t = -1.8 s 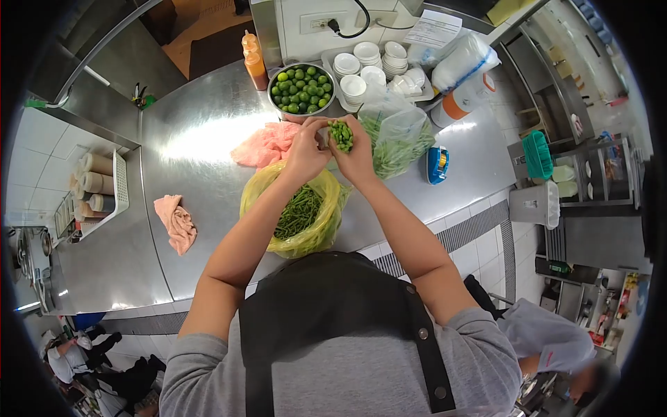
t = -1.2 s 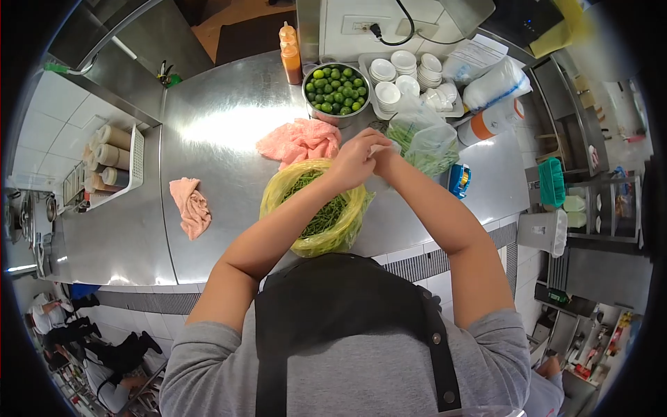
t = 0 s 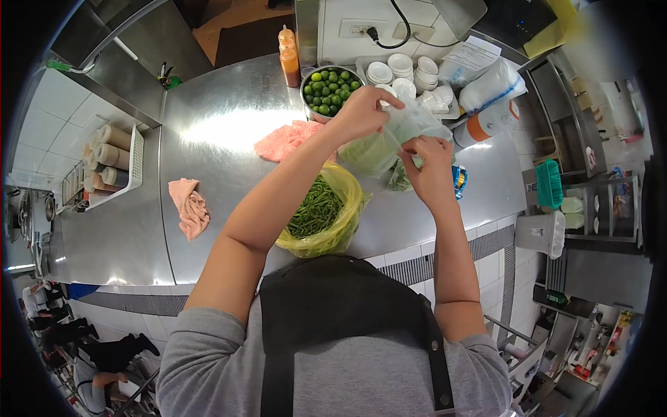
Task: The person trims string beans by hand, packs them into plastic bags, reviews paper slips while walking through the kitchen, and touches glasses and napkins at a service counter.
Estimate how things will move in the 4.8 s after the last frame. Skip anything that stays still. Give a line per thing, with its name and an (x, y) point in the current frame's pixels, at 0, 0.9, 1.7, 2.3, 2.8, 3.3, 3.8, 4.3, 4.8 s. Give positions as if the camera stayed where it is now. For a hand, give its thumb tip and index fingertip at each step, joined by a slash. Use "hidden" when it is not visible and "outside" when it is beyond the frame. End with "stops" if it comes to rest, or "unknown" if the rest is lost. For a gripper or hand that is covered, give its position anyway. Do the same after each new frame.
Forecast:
bundle of trimmed string beans: (365, 154) (392, 167) (392, 167) (392, 167) hidden hidden hidden hidden hidden
clear plastic portion bag: (377, 146) (389, 161) stops
empty clear plastic bag: hidden (517, 79) (526, 71) (342, 172) (301, 176) (325, 140) (322, 136) (317, 146) (316, 147)
left hand: (380, 118)/(399, 108) (313, 214)/(315, 202) (334, 218)/(337, 208) (324, 201)/(329, 180) (303, 148)/(299, 108) (328, 278)/(344, 275) (367, 297)/(372, 294) (315, 280)/(315, 277) (302, 279)/(311, 273)
right hand: (405, 156)/(406, 149) (518, 81)/(525, 78) (539, 60)/(539, 59) (348, 240)/(342, 233) (322, 147)/(325, 126) (333, 151)/(345, 143) (332, 152)/(349, 141) (338, 159)/(353, 160) (302, 199)/(296, 193)

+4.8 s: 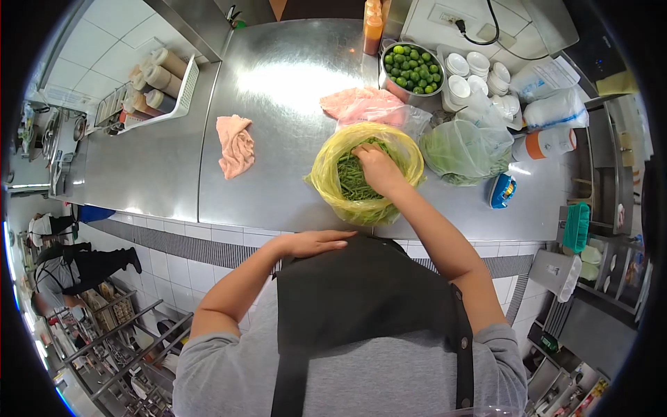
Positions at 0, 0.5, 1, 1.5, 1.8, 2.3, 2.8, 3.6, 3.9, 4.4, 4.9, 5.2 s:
small bunch of string beans: (357, 154) (364, 168) (367, 168) (340, 142) (336, 128) (327, 133) (343, 150) (357, 157) (361, 152) (369, 146) (357, 129) (365, 114)
left hand: (345, 242)/(353, 240) (364, 168)/(362, 162) (363, 172)/(361, 168) (350, 149)/(348, 150) (346, 133)/(351, 133) (335, 131)/(339, 127) (341, 156)/(347, 148) (366, 164)/(365, 163) (373, 163)/(372, 157) (371, 152)/(373, 143) (361, 134)/(364, 129) (370, 107)/(373, 102)
right hand: (362, 162)/(357, 154) (375, 173)/(373, 165) (383, 168)/(385, 166) (475, 136)/(479, 132) (377, 170)/(375, 169) (378, 148)/(377, 148) (364, 161)/(365, 156) (376, 153)/(378, 155) (379, 155)/(379, 150) (386, 142)/(385, 146) (388, 148)/(390, 161) (383, 133)/(368, 128)

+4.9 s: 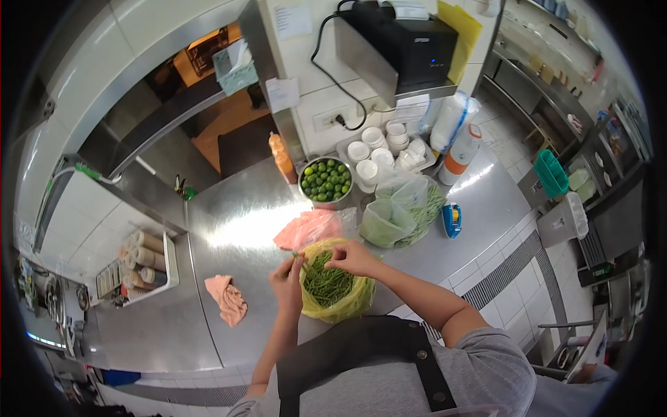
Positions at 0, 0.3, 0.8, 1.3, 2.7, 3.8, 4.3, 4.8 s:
small bunch of string beans: (298, 257) (294, 246) (295, 247) (265, 240) (402, 211) (390, 223) hidden hidden
white printed order slip: hidden hidden hidden hidden hidden (406, 2) (319, 199) (216, 269)
white printed order slip: hidden hidden hidden hidden hidden (410, 5) (358, 217) (279, 265)
left hand: (302, 260)/(302, 255) (294, 242)/(295, 236) (286, 240)/(286, 235) (253, 231)/(257, 226) (384, 227)/(377, 202) (370, 249)/(372, 234) (333, 215)/(286, 181) (214, 278)/(210, 277)
right hand: (329, 257)/(335, 265) (311, 254)/(302, 255) (315, 257)/(314, 258) (319, 283)/(304, 274) (414, 197)/(413, 186) outside (369, 209)/(363, 187) (294, 256)/(293, 238)

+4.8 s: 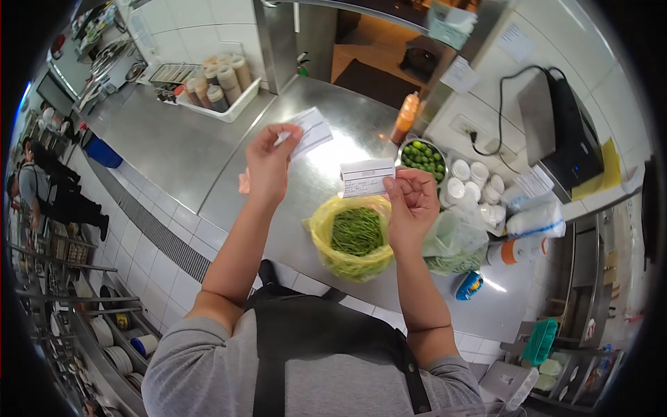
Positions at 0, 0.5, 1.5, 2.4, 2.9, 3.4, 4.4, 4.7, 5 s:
white printed order slip: (307, 131) (121, 196) (65, 178) (53, 180) (57, 152) (52, 147) hidden hidden hidden
white printed order slip: (368, 177) (120, 91) outside hidden hidden hidden hidden hidden hidden
left hand: (298, 136)/(295, 132) (132, 200)/(132, 196) (72, 190)/(70, 189) (62, 188)/(58, 184) (63, 157)/(61, 154) (56, 154)/(55, 154) (33, 227)/(33, 228) (44, 238)/(45, 240) (68, 239)/(69, 240)
right hand: (386, 183)/(401, 170) (188, 77)/(180, 64) outside (89, 146)/(86, 143) (68, 151)/(68, 150) (60, 146)/(60, 145) unknown

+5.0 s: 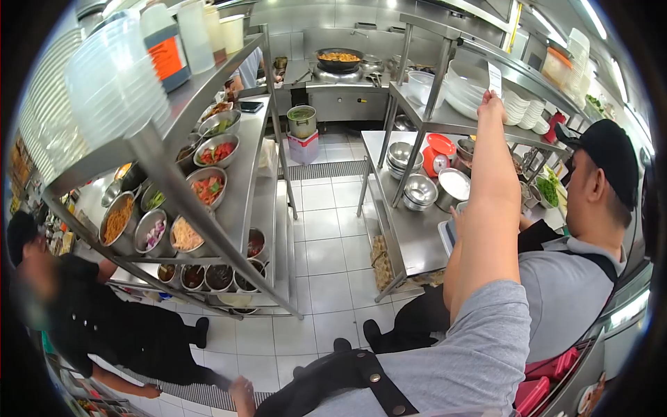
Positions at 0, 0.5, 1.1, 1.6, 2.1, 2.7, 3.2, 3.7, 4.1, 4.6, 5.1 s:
left hand: (241, 377)/(242, 375) (278, 357)/(277, 352) outside outside outside outside (166, 409)/(172, 411) (105, 394)/(109, 397) (86, 402)/(89, 403) unknown
right hand: (491, 90)/(494, 94) (471, 105)/(464, 112) outside outside unknown

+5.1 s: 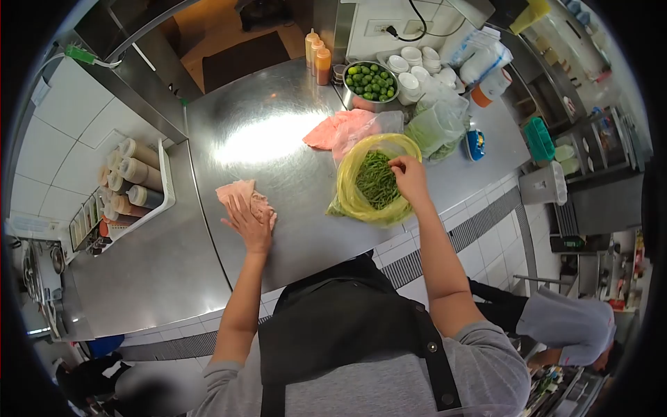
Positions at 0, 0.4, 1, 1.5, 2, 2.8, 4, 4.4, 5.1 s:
green string bean: hidden (379, 167) (409, 156) (415, 161) (408, 159) (358, 198) (414, 169) (461, 113) hidden
left hand: (269, 209)/(240, 196) (367, 202)/(362, 177) (401, 166)/(396, 164) (413, 166)/(408, 163) (410, 156)/(409, 156) (342, 187)/(334, 191) (419, 168)/(425, 164) (461, 116)/(459, 116) (617, 139)/(609, 148)
right hand: (387, 169)/(386, 165) (385, 169)/(382, 166) (417, 149)/(416, 144) (417, 159)/(418, 157) (421, 155)/(417, 149) (368, 207)/(364, 209) (405, 322)/(409, 325) (439, 335)/(437, 338) (536, 249)/(532, 251)

